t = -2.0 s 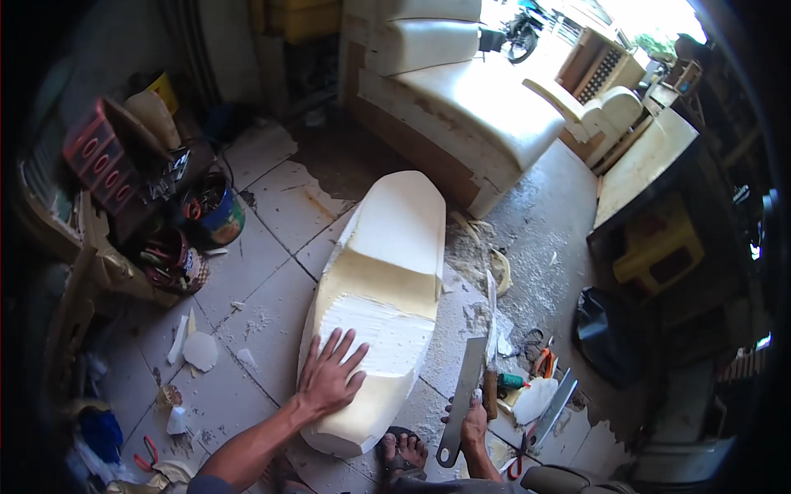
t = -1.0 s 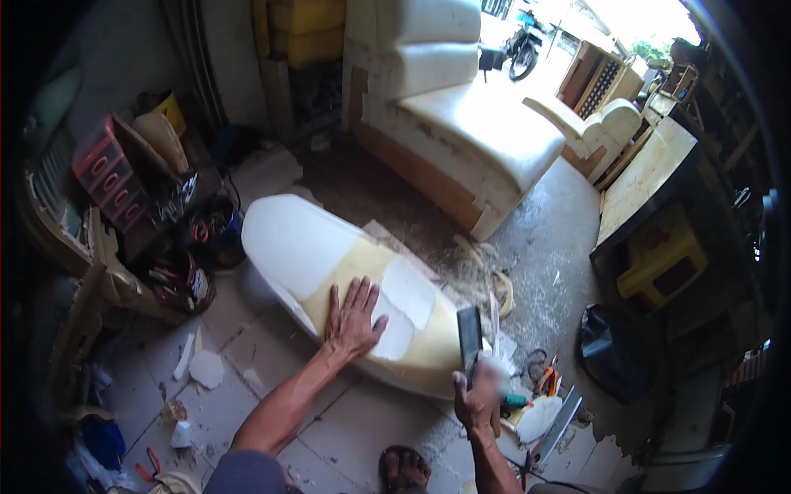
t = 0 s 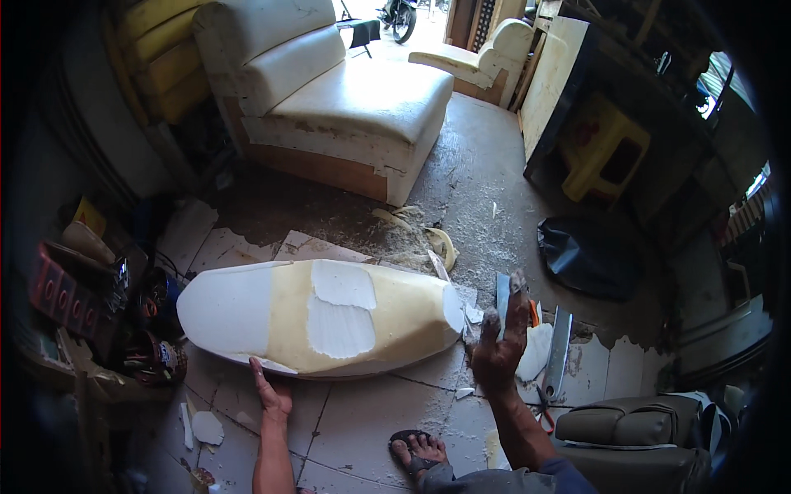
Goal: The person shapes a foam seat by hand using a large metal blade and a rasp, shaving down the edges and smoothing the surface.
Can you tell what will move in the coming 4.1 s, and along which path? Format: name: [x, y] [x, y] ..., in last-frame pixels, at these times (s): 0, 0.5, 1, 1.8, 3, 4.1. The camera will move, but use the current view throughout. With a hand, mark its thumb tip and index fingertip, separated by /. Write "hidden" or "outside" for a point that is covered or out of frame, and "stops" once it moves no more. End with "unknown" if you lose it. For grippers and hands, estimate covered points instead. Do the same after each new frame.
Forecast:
white and yellow foam seat: [319, 317] [333, 344] [333, 352] [360, 392] [354, 392] [350, 392]
long knife with wooden handle: [447, 284] [447, 284] [468, 333] [450, 354] [447, 277] [521, 246]
left hand: [248, 361]/[264, 347] [320, 420]/[346, 408] [258, 363]/[244, 362] [309, 467]/[302, 470] [347, 472]/[319, 450] [325, 483]/[315, 467]
right hand: [476, 323]/[495, 297] [354, 390]/[346, 362] [480, 366]/[486, 340] [453, 392]/[453, 396] [461, 311]/[459, 299] [521, 252]/[527, 235]

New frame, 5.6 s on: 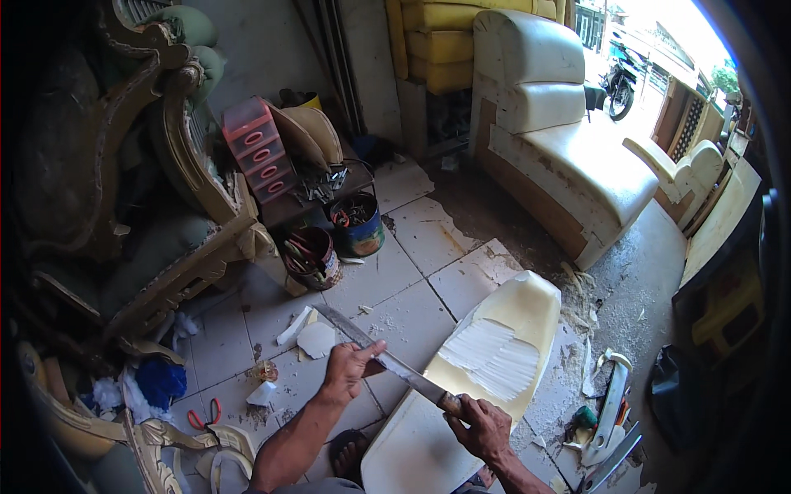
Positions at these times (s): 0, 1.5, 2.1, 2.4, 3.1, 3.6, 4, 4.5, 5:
white and yellow foam seat: [463, 385] [449, 373] [441, 372] [459, 370] [448, 368] [453, 366] [451, 366] [451, 359] [461, 339]
flat metal rasp: [609, 411] [609, 411] [612, 394] [590, 398] [505, 379] [510, 357] [513, 317] [511, 312] [512, 334]
long knife with wooden handle: [395, 367] [560, 404] stops
left hand: [383, 343]/[375, 352] [389, 407]/[380, 387] [382, 406]/[371, 380] [422, 371]/[429, 340] [487, 378]/[493, 347] [487, 381]/[494, 351] [482, 387]/[490, 356] [480, 377]/[490, 345] [478, 350]/[486, 320]
right hand: [449, 419]/[460, 401] [556, 445]/[569, 440] [596, 414]/[614, 405] [569, 400]/[578, 398] [502, 399]/[496, 400] [510, 379]/[503, 390] [511, 358]/[506, 364] [507, 350]/[504, 344] [500, 357]/[504, 343]

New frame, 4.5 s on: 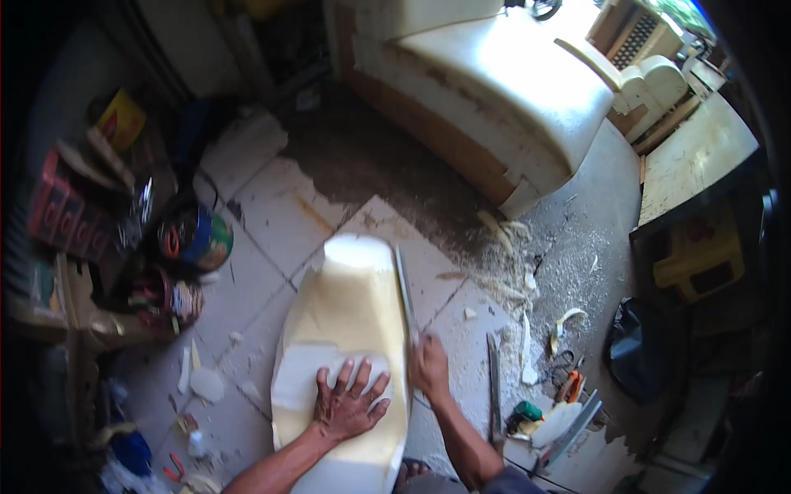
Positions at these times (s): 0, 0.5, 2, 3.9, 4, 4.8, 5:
white and yellow foam seat: [341, 389] [345, 365] [341, 359] [337, 360] stops
flat metal rasp: [408, 311] [411, 348] [412, 342] [405, 311] [410, 333] [405, 322] [378, 231]
left hand: [383, 401]/[385, 364] [372, 371]/[373, 333] [361, 365]/[365, 328] [360, 364]/[364, 329] [360, 364]/[364, 329] [357, 367]/[360, 331] [354, 364]/[357, 328]
right hand: [415, 353]/[412, 341] [406, 366]/[409, 346] [398, 363]/[403, 345] [397, 327]/[393, 312] [403, 346]/[399, 330] [398, 338]/[394, 323] [382, 273]/[377, 271]

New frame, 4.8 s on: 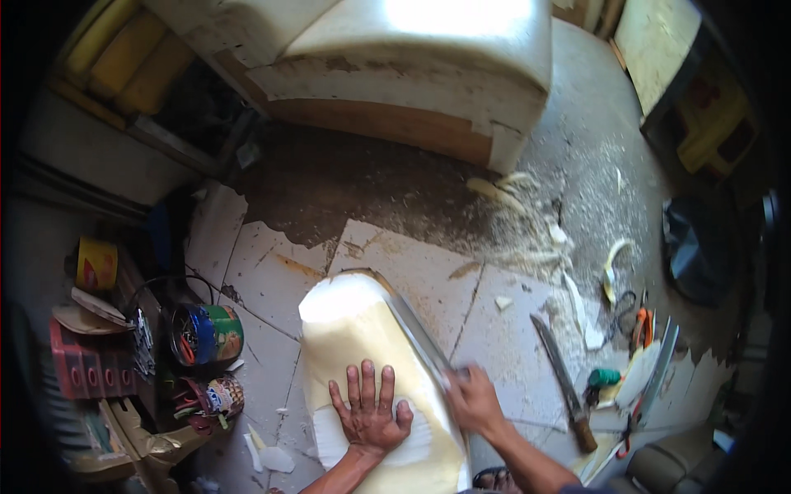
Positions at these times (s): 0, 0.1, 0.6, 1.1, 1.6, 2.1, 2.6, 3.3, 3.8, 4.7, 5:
white and yellow foam seat: [373, 403] [375, 407] [374, 406] [376, 407] [380, 417] [384, 434] [381, 437] [376, 421] stops
flat metal rasp: [426, 350] [356, 263] [381, 292] [453, 397] [440, 372] [446, 367] [475, 436] [467, 408] [468, 427] [438, 381] [443, 395]
left hand: [400, 406]/[387, 372] [396, 404]/[384, 369] [397, 402]/[383, 369] [399, 402]/[387, 368] [400, 397]/[386, 362] [400, 390]/[386, 355] [396, 386]/[381, 352] [373, 360]/[353, 326] [369, 360]/[352, 326] unknown
right hand: [432, 362]/[423, 346] [387, 301]/[384, 298] [406, 334]/[402, 324] [462, 418]/[456, 401] [457, 408]/[450, 391] [473, 417]/[467, 410] [484, 448]/[480, 449] [482, 431]/[479, 424] [482, 449]/[474, 441] [462, 427]/[453, 413] [466, 439]/[458, 421]

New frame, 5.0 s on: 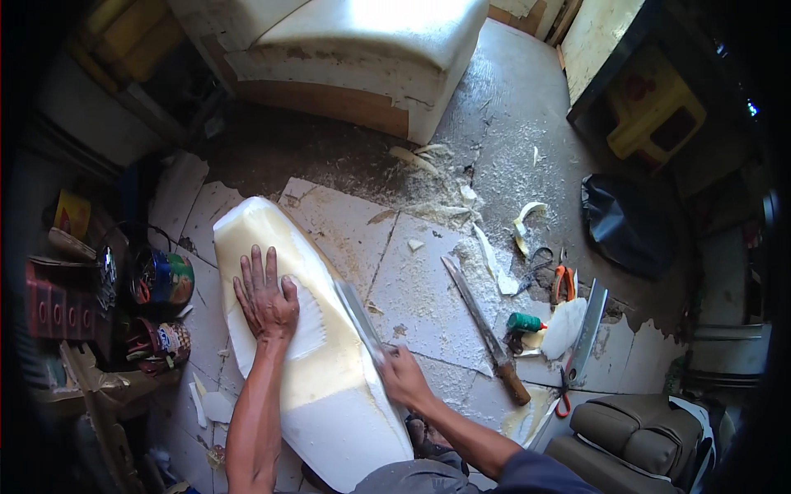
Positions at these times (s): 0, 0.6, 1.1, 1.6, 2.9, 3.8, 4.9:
white and yellow foam seat: [303, 348] [299, 347] [300, 344] [290, 333] [284, 318] [287, 312] [284, 322]
flat metal rasp: [366, 331] [392, 391] [367, 337] [310, 260] [301, 232] [330, 274] [381, 345]
right hand: [390, 376]/[382, 360] [399, 403]/[391, 385] [382, 371]/[377, 356] [333, 288]/[335, 291] [321, 251]/[331, 252] [343, 288]/[341, 284] [391, 359]/[386, 347]

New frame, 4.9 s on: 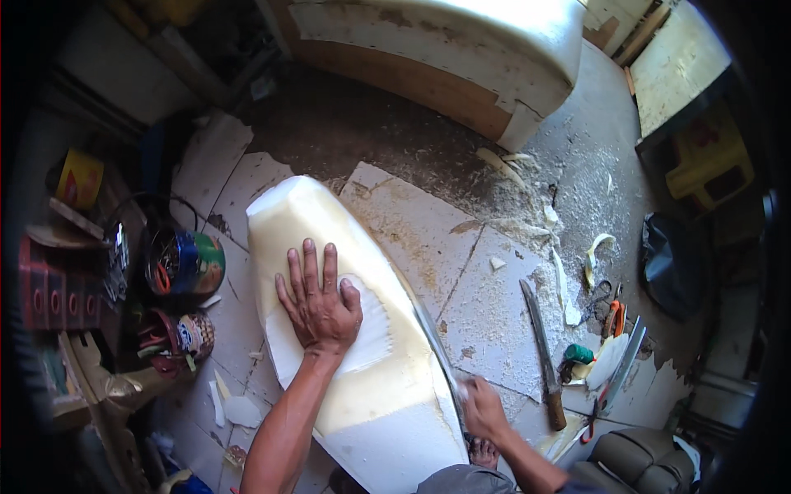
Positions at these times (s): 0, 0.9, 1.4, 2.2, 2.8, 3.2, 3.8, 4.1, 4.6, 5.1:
white and yellow foam seat: [346, 338] [355, 355] [357, 359] [358, 356] [361, 353] [373, 310] [378, 274] [366, 308] stops
flat metal rasp: [442, 364] [460, 385] [432, 317] [429, 318] [527, 286] [554, 387] [510, 251] [451, 315] [457, 336] [459, 299]
left hand: [342, 285]/[329, 247] [347, 277]/[334, 240] [343, 272]/[331, 237] [344, 276]/[331, 241] [376, 296]/[381, 259] [314, 213]/[297, 195] [299, 326]/[276, 317] [380, 386]/[358, 358] [416, 304]/[392, 268] [423, 309]/[398, 271]
right hand: [453, 381]/[446, 367] [469, 396]/[461, 393] [452, 352]/[454, 357] [450, 354]/[451, 360] [508, 344]/[531, 287] [534, 411]/[539, 395] [500, 295]/[510, 261] [460, 325]/[456, 309] [468, 360]/[465, 361] [474, 334]/[475, 342]

